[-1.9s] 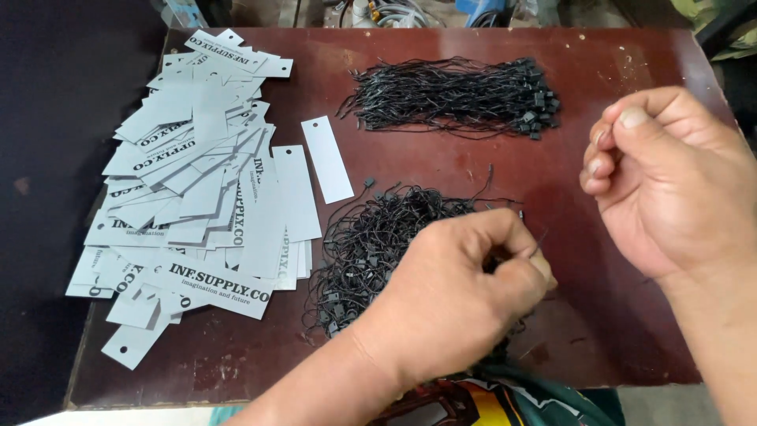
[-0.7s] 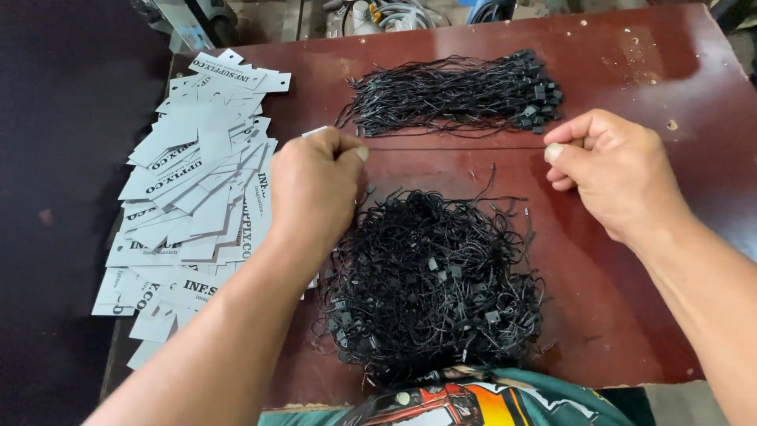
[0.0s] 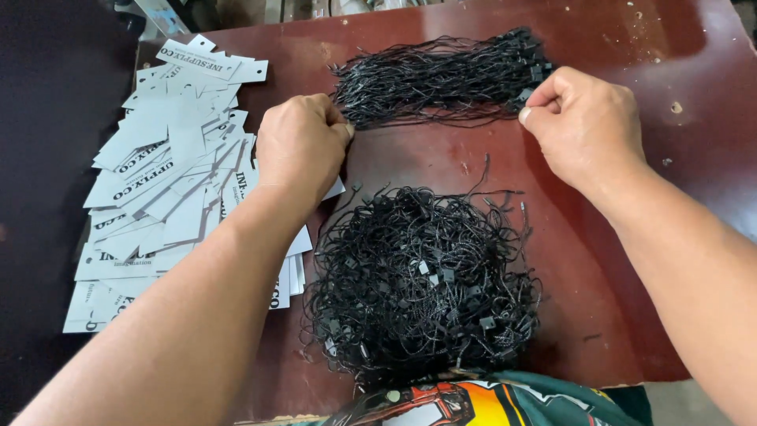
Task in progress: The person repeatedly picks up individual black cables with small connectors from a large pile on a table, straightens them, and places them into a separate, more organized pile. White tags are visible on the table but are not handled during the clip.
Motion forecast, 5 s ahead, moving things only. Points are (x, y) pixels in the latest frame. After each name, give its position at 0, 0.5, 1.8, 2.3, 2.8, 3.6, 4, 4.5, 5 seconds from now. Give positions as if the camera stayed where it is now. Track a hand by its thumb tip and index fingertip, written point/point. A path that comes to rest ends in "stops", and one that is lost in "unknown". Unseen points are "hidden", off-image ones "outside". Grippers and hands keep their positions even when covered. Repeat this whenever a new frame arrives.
black cable with small connector: hidden hidden (530, 270) (619, 218) (688, 93) (435, 151) (440, 127) stops
left hand: (343, 129)/(340, 137) (332, 130)/(335, 123) (518, 317)/(478, 212) (502, 319)/(501, 330) (465, 315)/(479, 266) (347, 154)/(355, 164) (346, 140)/(350, 146) (347, 130)/(339, 140) (343, 137)/(343, 140)
right hand: (533, 112)/(532, 115) (560, 111)/(548, 104) (549, 270)/(543, 263) outside outside/(731, 60) (527, 146)/(507, 145) (540, 114)/(533, 110) (543, 106)/(534, 106) (540, 106)/(532, 111)

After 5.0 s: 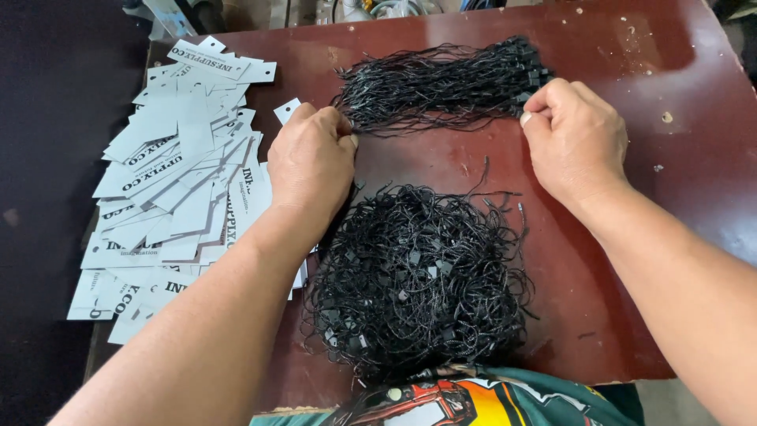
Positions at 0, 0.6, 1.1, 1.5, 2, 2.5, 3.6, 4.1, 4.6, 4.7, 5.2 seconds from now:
black cable with small connector: hidden hidden hidden (497, 217) (514, 206) (508, 203) (464, 161) (445, 131) (443, 130) hidden hidden
left hand: (347, 137)/(347, 141) (402, 261)/(380, 232) (385, 261)/(372, 228) (347, 207)/(365, 162) (331, 205)/(348, 160) (356, 199)/(361, 202) (360, 194)/(369, 200) (354, 142)/(349, 151) (342, 131)/(344, 121) (345, 140)/(348, 120) (427, 259)/(411, 267)
right hand: (537, 113)/(530, 117) (564, 105)/(560, 97) (492, 231)/(494, 233) (505, 229)/(503, 225) (536, 203)/(528, 202) (534, 191)/(529, 179) (559, 127)/(551, 126) (534, 119)/(535, 122) (544, 101)/(547, 97) (552, 125)/(544, 123) (515, 211)/(506, 212)

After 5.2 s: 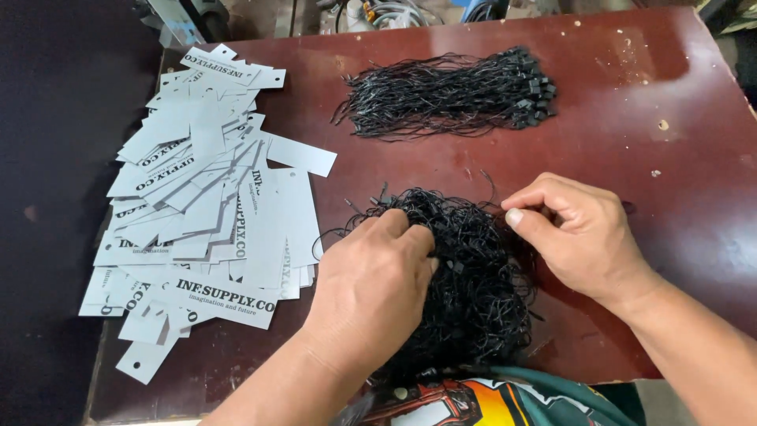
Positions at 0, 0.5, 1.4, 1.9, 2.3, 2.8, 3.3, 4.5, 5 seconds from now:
black cable with small connector: hidden (461, 229) (509, 162) (450, 143) (442, 130) hidden hidden hidden hidden
black cable with small connector: hidden hidden hidden hidden hidden hidden (462, 255) (571, 183) (559, 134)
left hand: (429, 257)/(414, 265) (463, 207)/(447, 252) (427, 226)/(431, 250) (359, 152)/(360, 163) (357, 133)/(348, 144) (374, 175)/(379, 173) (407, 230)/(411, 223) (492, 281)/(491, 275) (453, 266)/(479, 226)
right hand: (515, 212)/(507, 213) (444, 235)/(464, 229) (579, 101)/(593, 92) (541, 132)/(537, 138) (527, 124)/(532, 124) (525, 167)/(521, 166) (467, 258)/(467, 259) unknown

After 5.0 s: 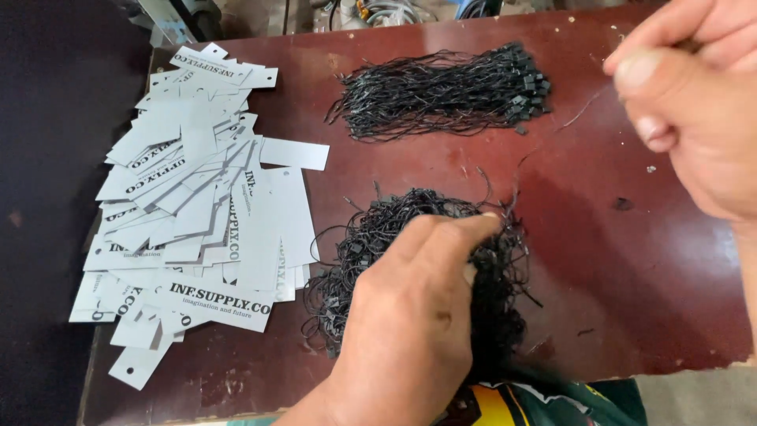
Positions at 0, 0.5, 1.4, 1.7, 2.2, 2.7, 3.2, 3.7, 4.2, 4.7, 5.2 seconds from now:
black cable with small connector: (558, 130) (564, 174) (553, 172) (452, 138) (442, 149) (443, 130) hidden hidden hidden hidden hidden
black cable with small connector: hidden hidden hidden hidden hidden hidden hidden hidden hidden (441, 251) (477, 243)
left hand: (452, 266)/(478, 224) (476, 297)/(481, 269) (608, 227)/(584, 189) (359, 162)/(384, 180) (353, 164)/(340, 183) (356, 134)/(342, 146) (388, 177)/(392, 172) (407, 239)/(414, 232) (407, 240)/(412, 233) (414, 240)/(413, 233) (414, 237)/(413, 235)
right hand: (648, 58)/(657, 73) (701, 35)/(696, 33) (609, 73)/(606, 63) (563, 107)/(564, 103) (528, 134)/(525, 138) (532, 119)/(529, 121) (506, 229)/(496, 232) (506, 250)/(516, 252) (587, 222)/(565, 206) (448, 262)/(442, 247) (519, 221)/(509, 226)

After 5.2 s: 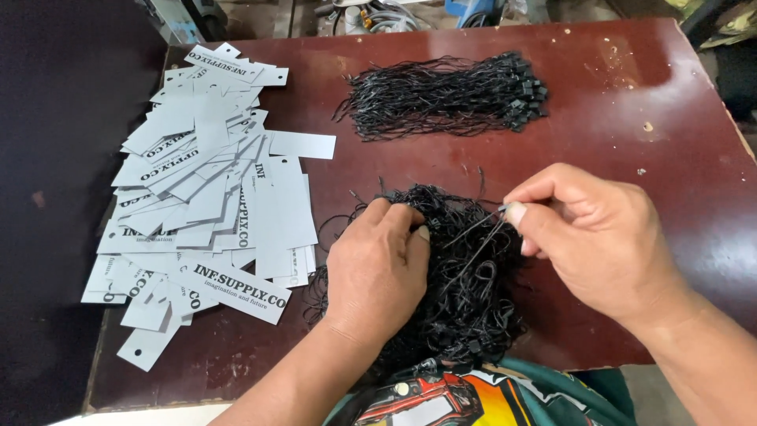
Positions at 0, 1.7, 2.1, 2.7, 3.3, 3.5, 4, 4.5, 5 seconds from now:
black cable with small connector: (475, 234) hidden (614, 193) (505, 209) (477, 152) (514, 170) (510, 184) (450, 142) (444, 137)
left hand: (416, 230)/(415, 229) (405, 273)/(434, 225) (504, 272)/(441, 163) (528, 241)/(529, 238) (443, 172)/(427, 204) (514, 132)/(488, 182) (481, 142)/(455, 194) (361, 140)/(369, 161) (358, 139)/(362, 148)

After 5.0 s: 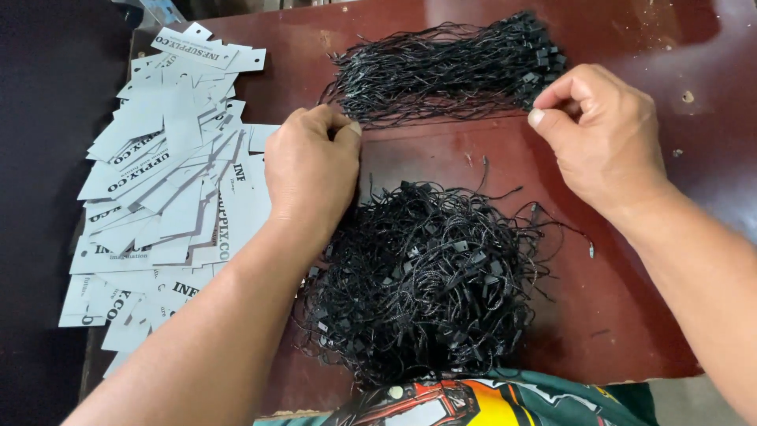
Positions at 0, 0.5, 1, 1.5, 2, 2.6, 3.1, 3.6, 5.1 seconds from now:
black cable with small connector: hidden hidden hidden (466, 266) (515, 243) (482, 226) (558, 166) hidden (423, 163)
left hand: (345, 128)/(352, 137) (357, 121)/(339, 128) (333, 170)/(338, 156) (400, 228)/(412, 219) (404, 233)/(411, 223) (515, 263)/(505, 186) (466, 235)/(462, 241) (428, 233)/(446, 240) (314, 169)/(327, 166)
right hand: (541, 112)/(543, 115) (531, 105)/(537, 99) (534, 184)/(516, 176) (475, 270)/(464, 260) (564, 223)/(543, 228) (490, 212)/(490, 216) (708, 67)/(692, 84) unknown

